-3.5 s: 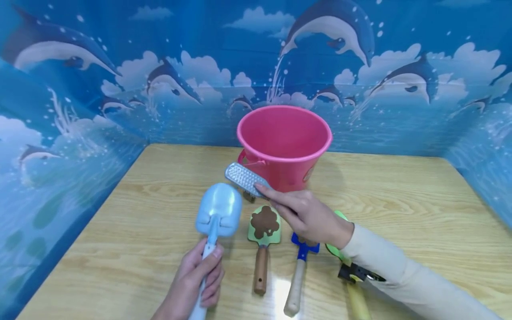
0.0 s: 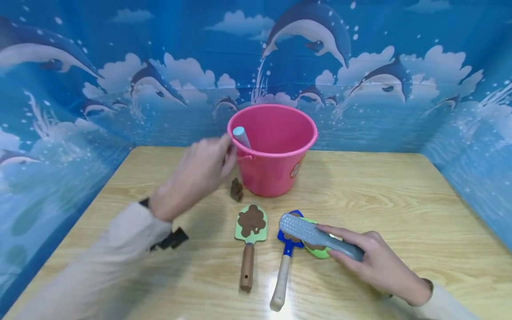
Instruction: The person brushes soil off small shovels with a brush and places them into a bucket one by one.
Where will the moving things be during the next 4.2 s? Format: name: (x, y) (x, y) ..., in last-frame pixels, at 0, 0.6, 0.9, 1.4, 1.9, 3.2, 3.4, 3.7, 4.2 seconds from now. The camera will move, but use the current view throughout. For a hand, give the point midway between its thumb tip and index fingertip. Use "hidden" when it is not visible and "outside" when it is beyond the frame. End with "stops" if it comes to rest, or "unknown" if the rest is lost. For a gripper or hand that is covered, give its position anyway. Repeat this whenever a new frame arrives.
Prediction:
gray-blue cleaning brush: (318, 237) (277, 207) (252, 244) (268, 217) (271, 216) (272, 236) (264, 241) (274, 219) (260, 242)
mint green shovel with brown wooden handle: (250, 243) (243, 242) (235, 248) (238, 253) stops
left hand: (238, 176) (245, 261) (244, 272) (247, 276) stops
right hand: (324, 240) (282, 218) (261, 249) (271, 232) (274, 232) (278, 242) (274, 249) (291, 239) (266, 252)

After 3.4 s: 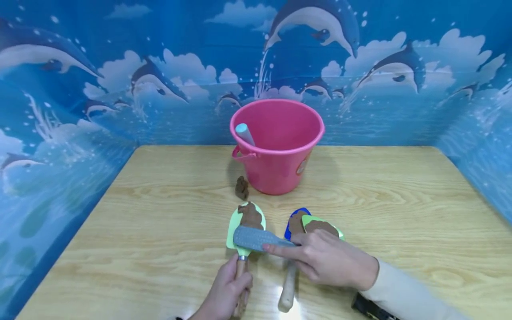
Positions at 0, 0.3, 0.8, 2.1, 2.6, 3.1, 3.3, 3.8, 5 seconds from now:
gray-blue cleaning brush: (269, 242) (280, 219) (265, 243) (272, 227) (277, 206) (274, 227) (275, 228) (268, 238) (269, 242)
right hand: (279, 250) (298, 239) (271, 253) (280, 236) (279, 223) (280, 239) (282, 238) (279, 249) (279, 247)

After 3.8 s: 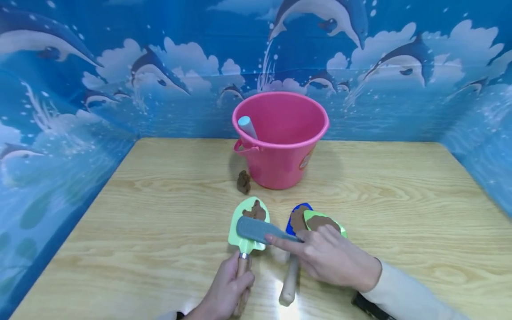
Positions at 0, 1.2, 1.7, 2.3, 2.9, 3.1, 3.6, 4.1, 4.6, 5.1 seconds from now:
gray-blue cleaning brush: (270, 234) (272, 238) (277, 225) (279, 226) (284, 232) (282, 228) (279, 236) (281, 219) (276, 230) (282, 219)
right hand: (282, 245) (282, 243) (286, 237) (289, 238) (294, 242) (291, 237) (289, 244) (290, 232) (286, 240) (288, 231)

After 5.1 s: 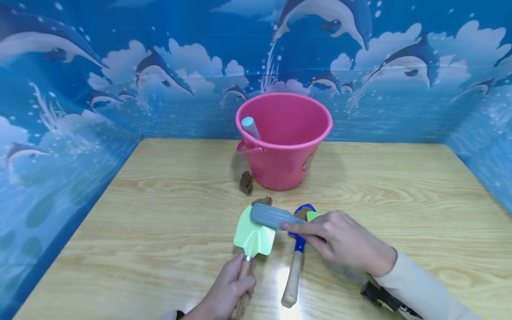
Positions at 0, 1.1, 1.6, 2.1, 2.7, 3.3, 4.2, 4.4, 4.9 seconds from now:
gray-blue cleaning brush: (285, 220) (298, 237) (282, 222) (289, 205) (279, 225) (282, 209) (280, 209) (294, 192) (269, 229)
mint green shovel with brown wooden handle: (248, 255) (242, 248) (248, 252) (243, 245) (240, 244) (243, 249) stops
left hand: (253, 282) (248, 271) (256, 274) (251, 252) (252, 257) (253, 270) (254, 271) (253, 270) (258, 267)
right hand: (291, 232) (302, 240) (291, 223) (298, 211) (285, 228) (290, 217) (288, 219) (298, 206) (276, 237)

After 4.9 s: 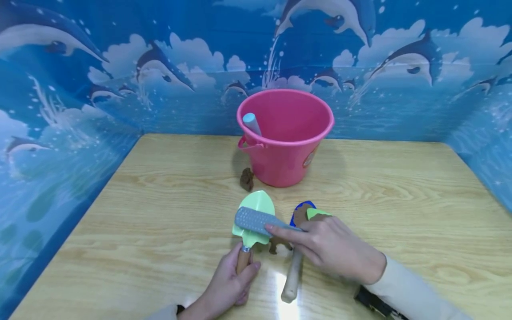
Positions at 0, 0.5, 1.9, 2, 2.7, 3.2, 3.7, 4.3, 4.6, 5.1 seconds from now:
gray-blue cleaning brush: (270, 226) (275, 212) (294, 192) (289, 195) (294, 200) (276, 236) (297, 193) (284, 218) (293, 198) (291, 205)
right hand: (278, 233) (283, 225) (302, 203) (299, 208) (301, 210) (289, 237) (301, 206) (291, 223) (297, 210) (294, 217)

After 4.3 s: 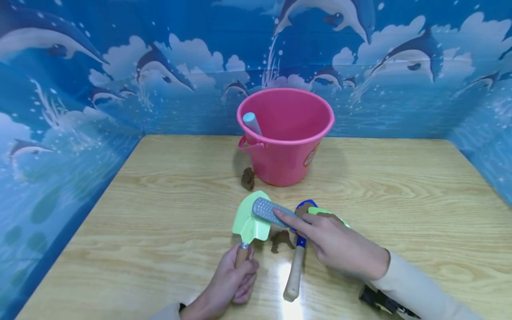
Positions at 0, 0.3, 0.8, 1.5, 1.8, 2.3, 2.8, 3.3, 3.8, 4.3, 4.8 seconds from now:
gray-blue cleaning brush: (285, 217) (294, 197) (291, 204) (279, 222) (282, 212) (287, 208) (270, 236) (284, 208) (302, 209) (354, 227) (368, 230)
mint green shovel with brown wooden handle: (246, 244) (249, 246) (251, 249) (253, 248) (256, 251) (255, 250) (256, 251) (256, 252) (254, 250) (256, 191) (291, 135)
left hand: (256, 265) (258, 267) (260, 269) (261, 270) (263, 272) (262, 271) (264, 271) (264, 270) (262, 269) (255, 206) (283, 148)
right hand: (292, 222) (297, 209) (295, 216) (290, 230) (286, 225) (290, 220) (280, 241) (287, 224) (307, 224) (356, 237) (372, 241)

